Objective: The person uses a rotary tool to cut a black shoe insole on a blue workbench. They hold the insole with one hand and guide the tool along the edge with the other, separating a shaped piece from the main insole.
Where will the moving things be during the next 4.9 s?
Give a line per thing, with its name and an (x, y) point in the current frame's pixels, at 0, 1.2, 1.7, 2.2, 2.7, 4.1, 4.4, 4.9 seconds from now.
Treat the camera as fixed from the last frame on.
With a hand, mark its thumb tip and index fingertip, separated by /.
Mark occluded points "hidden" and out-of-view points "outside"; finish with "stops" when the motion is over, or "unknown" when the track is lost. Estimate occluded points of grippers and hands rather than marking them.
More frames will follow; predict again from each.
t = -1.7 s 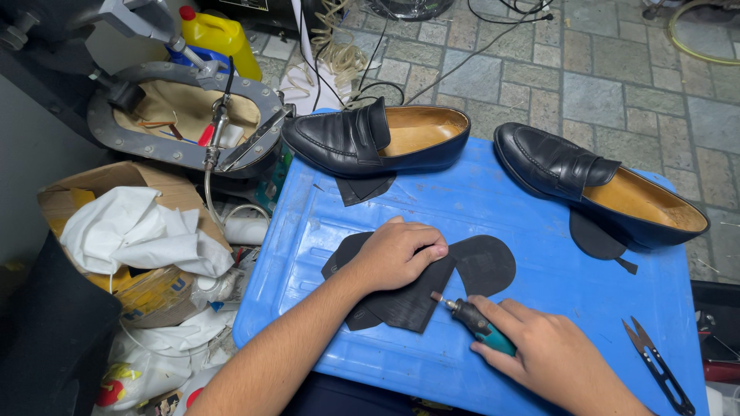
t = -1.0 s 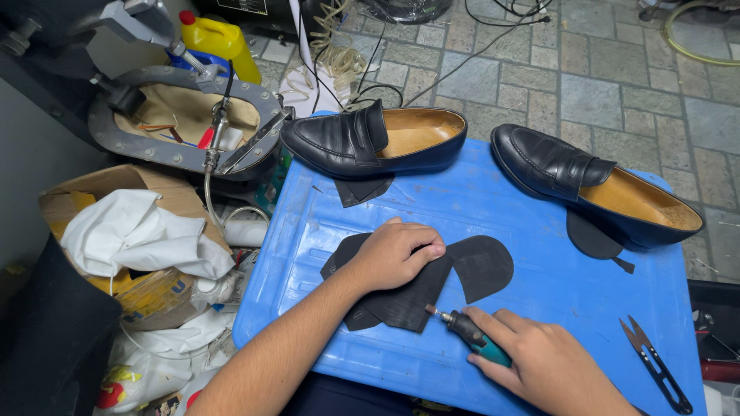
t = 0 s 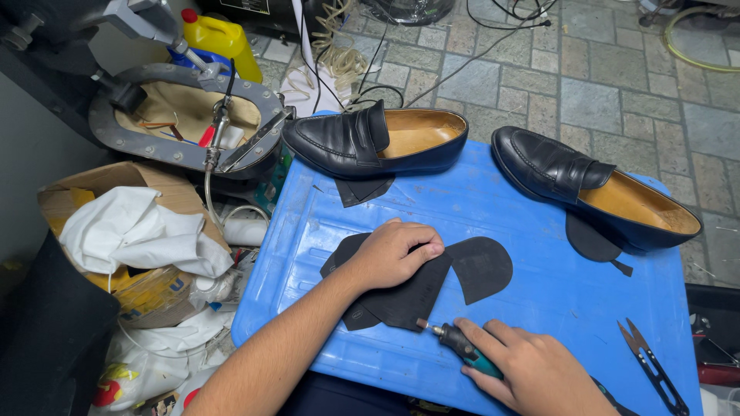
teal and black Makita rotary tool: (483, 363) (511, 321) (506, 314) (504, 319) (499, 329) (493, 339) (492, 345) (489, 353)
right hand: (468, 373)/(457, 318) (485, 332)/(488, 277) (480, 325)/(484, 271) (478, 328)/(480, 276) (475, 336)/(474, 280) (471, 351)/(465, 295) (469, 356)/(464, 302) (470, 362)/(461, 306)

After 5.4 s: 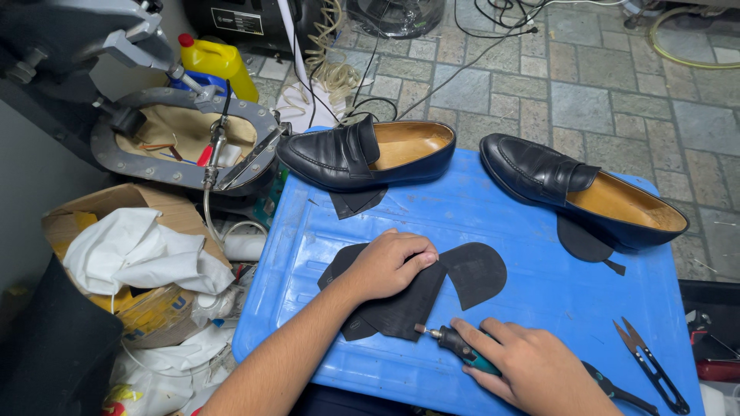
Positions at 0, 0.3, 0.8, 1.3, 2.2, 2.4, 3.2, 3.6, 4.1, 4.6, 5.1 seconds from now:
teal and black Makita rotary tool: (484, 365) (514, 343) (511, 303) (506, 312) (484, 306) (479, 317) (477, 320) (470, 330) (469, 338) (465, 346) (457, 358)
black ribbed rubber sole piece: (393, 298) (387, 282) (387, 271) (382, 278) stops
left hand: (433, 257)/(433, 261) (421, 243)/(425, 243) (418, 240)/(419, 242) (428, 245)/(428, 252) (429, 249)/(430, 263) (430, 250)/(427, 261) stops
right hand: (465, 373)/(452, 321) (488, 360)/(479, 303) (483, 316)/(485, 269) (481, 326)/(481, 273) (460, 316)/(458, 260) (456, 327)/(454, 273) (453, 331)/(451, 279) (451, 340)/(446, 284) (448, 349)/(441, 292) (444, 355)/(439, 301) (437, 369)/(430, 313)

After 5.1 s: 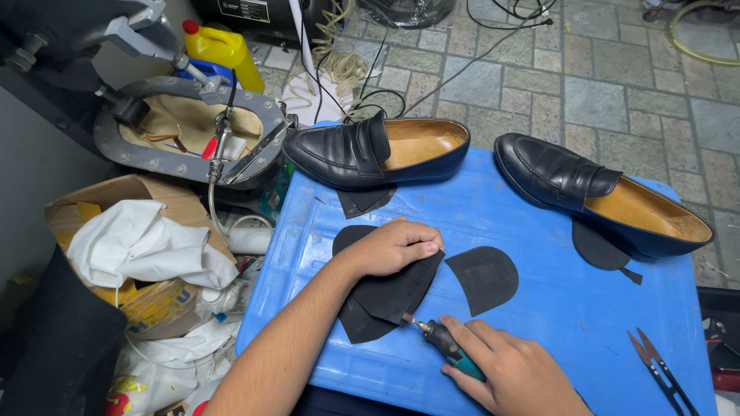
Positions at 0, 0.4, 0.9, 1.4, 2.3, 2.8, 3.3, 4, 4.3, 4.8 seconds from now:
teal and black Makita rotary tool: (467, 363) (465, 368) (489, 361) (493, 325) (490, 327) (480, 339) (463, 364) (502, 321) (497, 320) (483, 338)
right hand: (446, 373)/(440, 315) (443, 379)/(436, 319) (462, 373)/(456, 311) (467, 334)/(468, 275) (464, 337)/(464, 280) (458, 350)/(457, 291) (442, 376)/(438, 318) (474, 330)/(480, 271) (470, 328)/(476, 270) (462, 347)/(461, 288)

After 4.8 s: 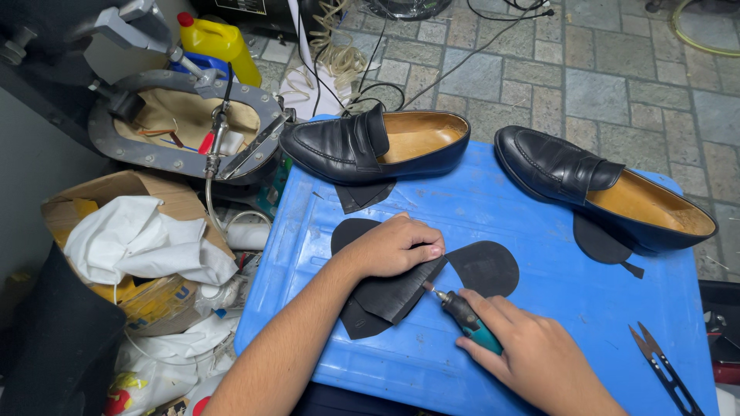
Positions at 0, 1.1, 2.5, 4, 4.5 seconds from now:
teal and black Makita rotary tool: (483, 335) (480, 335) (530, 315) (564, 303) (561, 303)
black ribbed rubber sole piece: (388, 281) (391, 281) (415, 266) (487, 245) (484, 246)
left hand: (442, 253)/(436, 258) (441, 250)/(435, 256) (413, 234)/(430, 228) (487, 279)/(492, 261) (475, 273)/(483, 263)
right hand: (463, 344)/(462, 285) (453, 346)/(454, 286) (545, 295)/(504, 265) (596, 287)/(565, 254) (590, 288)/(560, 251)

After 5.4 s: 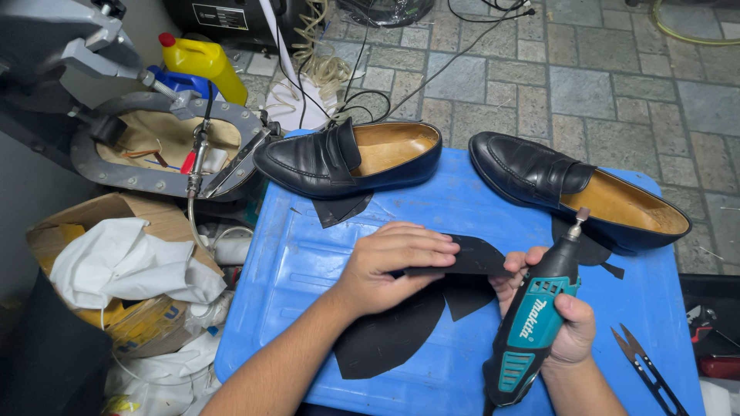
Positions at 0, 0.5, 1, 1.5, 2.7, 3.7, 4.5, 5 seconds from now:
teal and black Makita rotary tool: (535, 317) (538, 316) (541, 318) (545, 336) (494, 349) (492, 355) (491, 349) (486, 351)
black ribbed rubber sole piece: (451, 257) (449, 252) (405, 270) (386, 312) (379, 317) stops
left hand: (441, 277)/(447, 261) (424, 267)/(436, 254) (402, 226)/(402, 215) (423, 291)/(426, 285) (425, 298)/(425, 297) (426, 298)/(427, 295) (427, 294)/(432, 291) (427, 291)/(431, 288)
right hand: (562, 297)/(533, 265) (565, 294)/(534, 264) (569, 298)/(535, 259) (514, 351)/(513, 305) (468, 359)/(468, 308) (469, 367)/(466, 319) (465, 358)/(469, 310) (464, 360)/(464, 308)

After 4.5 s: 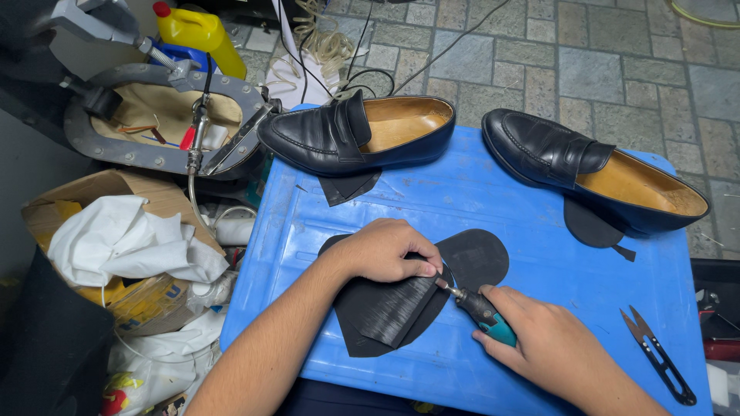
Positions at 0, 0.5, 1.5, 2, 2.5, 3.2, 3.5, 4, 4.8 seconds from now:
teal and black Makita rotary tool: (498, 329) (494, 331) (489, 336) (489, 335) (488, 341) (485, 344) (484, 346) (485, 347) (481, 362)
black ribbed rubber sole piece: (386, 296) (387, 294) (388, 290) (387, 289) (388, 288) (389, 286) stops
left hand: (434, 275)/(439, 272) (435, 272)/(439, 270) (434, 266)/(440, 263) (433, 265)/(439, 263) (434, 263)/(440, 260) (435, 258)/(441, 255) (435, 257)/(441, 254) (436, 257)/(441, 252) (434, 251)/(441, 248)
right hand: (473, 338)/(477, 291) (472, 340)/(472, 289) (467, 348)/(467, 298) (471, 348)/(467, 303) (469, 352)/(462, 304) (466, 356)/(459, 303) (464, 358)/(458, 307) (469, 360)/(463, 313) (465, 372)/(459, 326)

